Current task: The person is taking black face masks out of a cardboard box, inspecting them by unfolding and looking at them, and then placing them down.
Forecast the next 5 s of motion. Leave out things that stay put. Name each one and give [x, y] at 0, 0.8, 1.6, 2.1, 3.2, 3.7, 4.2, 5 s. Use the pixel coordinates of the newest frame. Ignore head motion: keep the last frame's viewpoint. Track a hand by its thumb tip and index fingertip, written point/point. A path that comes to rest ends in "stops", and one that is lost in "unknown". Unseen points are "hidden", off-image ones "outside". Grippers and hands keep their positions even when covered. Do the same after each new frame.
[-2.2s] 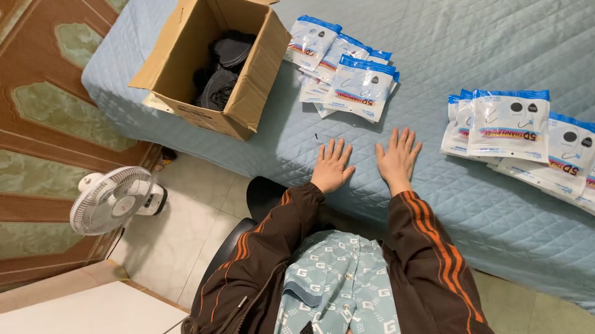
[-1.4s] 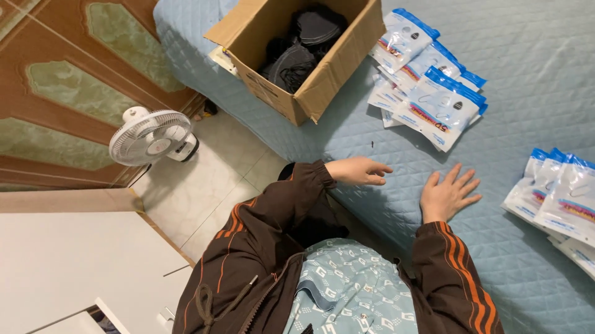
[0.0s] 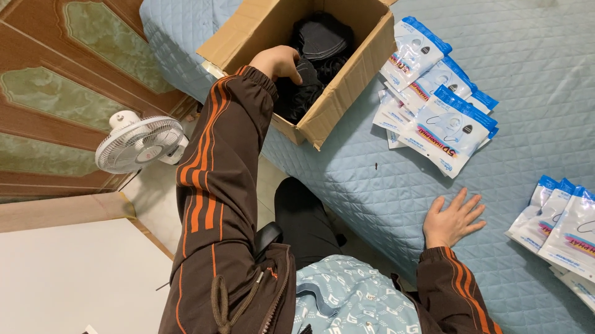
stack of black face masks: [302, 78] [302, 74] [318, 71] [351, 188] [441, 240] [433, 232] [442, 222] [441, 220]
left hand: [300, 84]/[298, 57] [302, 80]/[294, 52] [301, 58]/[291, 53] [361, 180]/[358, 164] [422, 275]/[438, 257] [423, 239]/[417, 226] [431, 226]/[419, 202] [414, 205]/[411, 204]
right hand: [443, 198]/[466, 190] [444, 198]/[467, 190] [446, 200]/[469, 191] [447, 210]/[449, 199] [451, 236]/[440, 223] [446, 230]/[437, 215] [447, 231]/[449, 214] [449, 234]/[449, 219]

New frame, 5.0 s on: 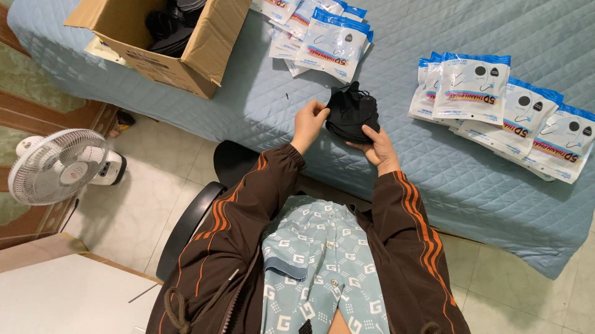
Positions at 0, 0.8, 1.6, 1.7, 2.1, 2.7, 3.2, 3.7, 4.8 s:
stack of black face masks: [353, 116] [371, 114] [361, 119] [362, 119] [361, 120] [360, 122] [356, 119] [357, 120] [369, 118]
left hand: [327, 111]/[325, 112] [313, 120]/[313, 110] [330, 137]/[326, 114] [330, 137]/[326, 113] [325, 130]/[325, 111] [324, 128]/[326, 111] [337, 116]/[330, 107] [323, 112]/[323, 107] [319, 121]/[309, 102]
right hand: [363, 125]/[360, 114] [382, 122]/[374, 115] [377, 126]/[368, 114] [374, 128]/[368, 117] [371, 130]/[371, 121] [369, 130]/[372, 125] [364, 127]/[366, 122] [363, 128]/[367, 123] [376, 129]/[379, 117]

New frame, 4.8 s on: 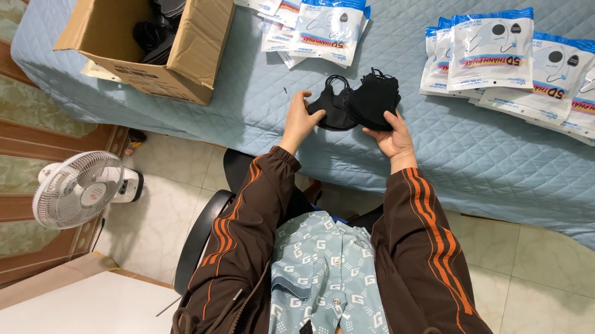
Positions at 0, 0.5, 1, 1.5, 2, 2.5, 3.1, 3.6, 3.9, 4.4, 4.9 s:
black face mask: hidden hidden hidden [362, 105] [336, 59] [334, 97] [334, 106] [340, 103] stops
black face mask: hidden hidden hidden hidden hidden hidden hidden hidden [368, 100] [365, 98] [339, 73]
left hand: [322, 112]/[309, 94] [332, 93]/[321, 68] [348, 109]/[340, 103] [336, 112]/[335, 113] [304, 82]/[305, 74] [315, 108]/[317, 100] [317, 113]/[313, 100] [335, 99]/[332, 93] [346, 107]/[340, 100] [338, 107]/[338, 104] [312, 87]/[309, 76]
right hand: [385, 112]/[386, 99] [384, 114]/[385, 100] [379, 117]/[378, 104] [377, 117]/[374, 105] [391, 110]/[386, 101] [399, 111]/[392, 102] [388, 114]/[383, 105] [380, 117]/[381, 104] [377, 118]/[379, 104] [381, 112]/[380, 102] [399, 107]/[392, 99]

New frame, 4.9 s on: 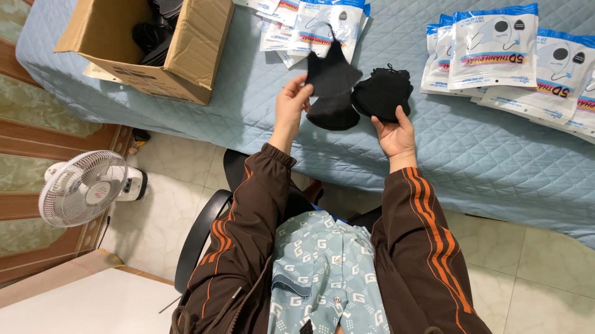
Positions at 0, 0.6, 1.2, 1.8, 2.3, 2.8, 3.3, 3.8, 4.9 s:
black face mask: [331, 74] [331, 105] [329, 101] [329, 101] [329, 101] [329, 101] hidden hidden hidden
black face mask: hidden hidden hidden hidden [363, 100] [327, 59] [332, 102] [334, 106] [336, 116]
left hand: [310, 86]/[308, 75] [316, 111]/[317, 100] [317, 110]/[309, 95] [352, 108]/[343, 95] [343, 104]/[341, 105] [307, 79]/[306, 69] [317, 108]/[318, 96] [316, 112]/[313, 99] [332, 100]/[331, 96]
right hand: [399, 106]/[392, 97] [403, 105]/[394, 98] [405, 103]/[388, 96] [387, 109]/[379, 101] [385, 111]/[381, 101] [399, 107]/[391, 99] [400, 106]/[390, 99] [412, 101]/[390, 95] [391, 106]/[379, 100]

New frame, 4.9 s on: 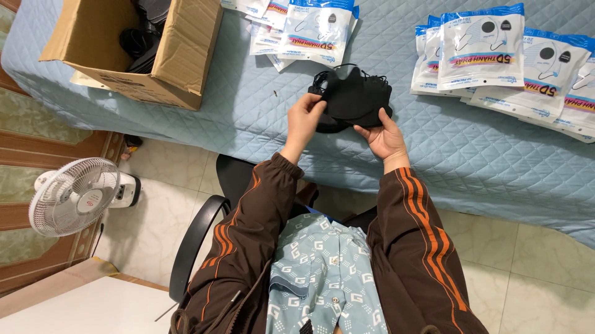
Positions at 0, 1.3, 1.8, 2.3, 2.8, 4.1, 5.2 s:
black face mask: [349, 96] [317, 99] [317, 99] [317, 99] [317, 99] hidden hidden
black face mask: hidden hidden hidden [355, 99] [348, 99] [314, 107] [316, 106]
left hand: [323, 103]/[322, 99] [305, 110]/[296, 97] [335, 110]/[333, 93] [335, 110]/[330, 105] [327, 108]/[328, 105] [301, 111]/[301, 102] [332, 111]/[329, 113]

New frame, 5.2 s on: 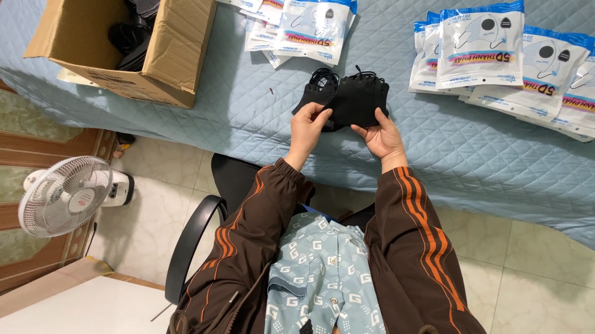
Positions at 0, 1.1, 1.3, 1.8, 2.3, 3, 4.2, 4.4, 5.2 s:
stack of black face masks: [362, 100] [370, 98] [371, 97] [368, 98] [367, 99] [366, 99] [357, 105] [368, 103] [370, 112]
black face mask: [353, 103] [316, 94] [319, 101] [321, 103] [319, 111] [321, 105] stops
left hand: [330, 110]/[327, 112] [297, 103]/[295, 88] [301, 108]/[301, 91] [302, 110]/[303, 95] [298, 112]/[304, 99] [319, 128]/[302, 87] [331, 132]/[305, 87] [330, 137]/[302, 89] [313, 138]/[290, 93]
right hand: [377, 108]/[370, 100] [400, 102]/[381, 97] [404, 101]/[380, 96] [396, 103]/[379, 99] [392, 105]/[377, 100] [389, 105]/[375, 100] [380, 109]/[369, 103] [386, 110]/[380, 102] [382, 120]/[385, 114]

